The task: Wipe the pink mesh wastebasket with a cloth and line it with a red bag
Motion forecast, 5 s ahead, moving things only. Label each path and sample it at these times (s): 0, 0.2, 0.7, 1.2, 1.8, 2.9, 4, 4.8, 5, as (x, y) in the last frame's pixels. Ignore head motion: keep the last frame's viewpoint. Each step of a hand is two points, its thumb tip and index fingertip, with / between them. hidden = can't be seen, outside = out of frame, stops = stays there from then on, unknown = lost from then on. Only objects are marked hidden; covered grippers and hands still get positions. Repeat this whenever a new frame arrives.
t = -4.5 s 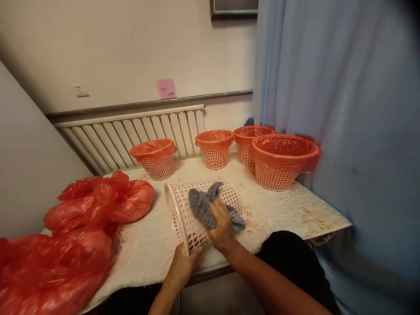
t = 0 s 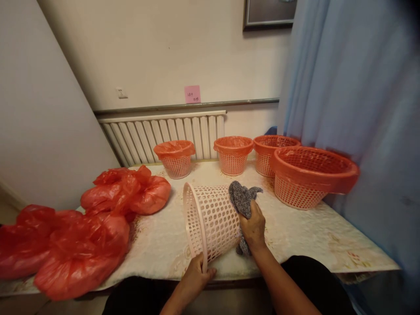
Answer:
pink mesh wastebasket: (214, 221) (214, 221) (213, 221) (219, 220) (220, 215) (221, 215) (227, 214) (220, 215) (221, 215)
gray cloth: (242, 202) (242, 202) (241, 202) (220, 214) (208, 227) (211, 220) (242, 201) (255, 198) (252, 198)
left hand: (216, 270)/(220, 253) (216, 271)/(220, 253) (212, 275)/(220, 255) (209, 271)/(219, 258) (209, 264)/(219, 249) (207, 261)/(216, 247) (216, 245)/(219, 238) (209, 262)/(218, 248) (208, 262)/(218, 247)
right hand: (243, 211)/(244, 202) (242, 211)/(245, 201) (241, 213)/(243, 201) (227, 227)/(222, 210) (215, 237)/(213, 219) (219, 232)/(213, 215) (246, 210)/(245, 195) (254, 205)/(260, 194) (252, 207)/(255, 194)

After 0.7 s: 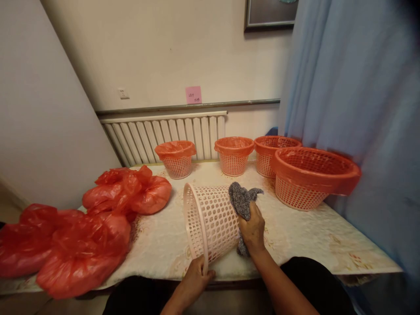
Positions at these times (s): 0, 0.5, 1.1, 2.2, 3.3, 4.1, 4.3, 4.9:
pink mesh wastebasket: (214, 221) (220, 221) (220, 215) (222, 215) (228, 214) (221, 216) (221, 216) (225, 214)
gray cloth: (242, 203) (220, 215) (209, 227) (212, 220) (242, 201) (255, 199) (253, 199) (219, 216)
left hand: (212, 275)/(221, 256) (210, 271)/(220, 259) (209, 264)/(220, 249) (207, 262)/(217, 247) (217, 246)/(220, 238) (209, 262)/(219, 248) stops
right hand: (242, 214)/(243, 202) (227, 227)/(223, 210) (216, 237)/(214, 219) (220, 232)/(214, 216) (247, 211)/(246, 195) (255, 206)/(260, 194) (252, 208)/(256, 195) (227, 227)/(222, 210)

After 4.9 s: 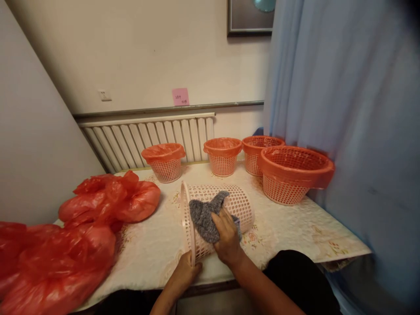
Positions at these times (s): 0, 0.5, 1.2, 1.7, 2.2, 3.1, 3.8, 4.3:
gray cloth: (208, 218) (240, 201) (238, 200) (239, 201) (239, 202) (221, 211) (244, 199) (202, 228)
left hand: (201, 267)/(209, 250) (200, 268)/(211, 252) (198, 268)/(208, 255) (198, 269)/(210, 253) (199, 270)/(210, 254) (199, 273)/(211, 258) stops
right hand: (216, 229)/(210, 213) (240, 208)/(244, 196) (237, 209)/(242, 197) (238, 211)/(243, 198) (239, 211)/(243, 199) (223, 223)/(223, 207) (241, 205)/(246, 195) (209, 238)/(204, 224)

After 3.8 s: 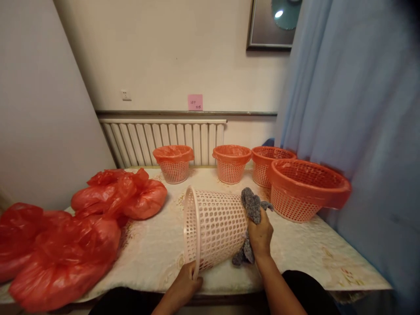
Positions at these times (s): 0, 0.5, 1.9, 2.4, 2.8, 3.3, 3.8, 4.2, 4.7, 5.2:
pink mesh wastebasket: (217, 227) (220, 225) (221, 227) (219, 228) (228, 230) (223, 228) (226, 231) (228, 229) (224, 228) (229, 229)
gray cloth: (253, 209) (210, 233) (238, 212) (242, 212) (216, 229) (254, 209) (223, 223) (226, 219) (247, 211) (224, 218)
left hand: (199, 284)/(215, 266) (200, 281)/(214, 264) (205, 270)/(214, 260) (204, 280)/(220, 265) (209, 281)/(220, 272) (203, 275)/(214, 260) (207, 282)/(222, 266) (208, 274)/(216, 261) (202, 280)/(218, 267) (207, 271)/(214, 261)
right hand: (250, 215)/(255, 205) (216, 245)/(214, 230) (242, 223)/(242, 207) (243, 224)/(244, 207) (224, 245)/(216, 225) (253, 216)/(257, 204) (230, 237)/(226, 218) (234, 233)/(230, 214) (247, 219)/(249, 205) (233, 232)/(228, 214)

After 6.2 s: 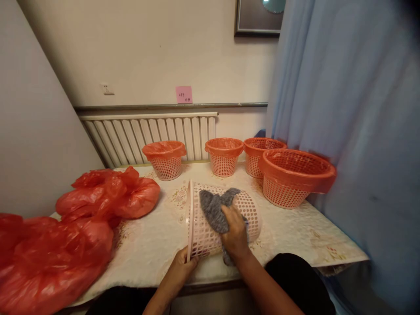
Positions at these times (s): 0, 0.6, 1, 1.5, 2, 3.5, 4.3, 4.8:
gray cloth: (218, 210) (220, 211) (223, 206) (234, 203) (227, 205) (222, 210) (248, 200) (206, 221)
right hand: (225, 222)/(221, 207) (224, 224)/(222, 208) (231, 219)/(227, 202) (236, 213)/(237, 199) (233, 216)/(232, 201) (225, 222)/(225, 207) (248, 206)/(251, 194) (216, 233)/(210, 217)

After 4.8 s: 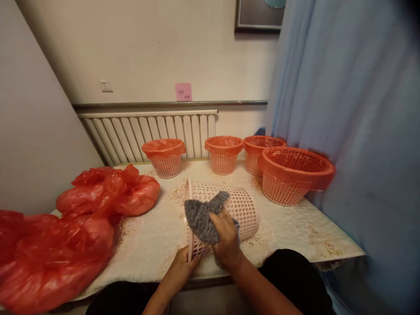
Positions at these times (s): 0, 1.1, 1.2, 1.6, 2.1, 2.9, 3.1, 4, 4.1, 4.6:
pink mesh wastebasket: (220, 216) (217, 213) (214, 211) (214, 212) (212, 212) (213, 211) (210, 211) (209, 210) (210, 210) (213, 211)
gray cloth: (205, 218) (222, 203) (240, 198) (224, 205) (236, 199) (213, 210) (239, 199) (244, 198) (246, 196) (198, 221)
left hand: (205, 253)/(209, 247) (203, 242)/(207, 237) (202, 241)/(206, 234) (207, 245)/(211, 238) (205, 246)/(208, 238) (205, 244)/(207, 236) (204, 246)/(207, 239) (205, 241)/(207, 234) (204, 240)/(206, 231) (210, 240)/(211, 229)
right hand: (215, 230)/(209, 214) (229, 213)/(225, 200) (243, 205)/(242, 193) (227, 216)/(225, 202) (240, 208)/(239, 195) (221, 221)/(216, 207) (241, 207)/(241, 195) (244, 205)/(245, 194) (246, 204)/(248, 193) (207, 230)/(200, 218)

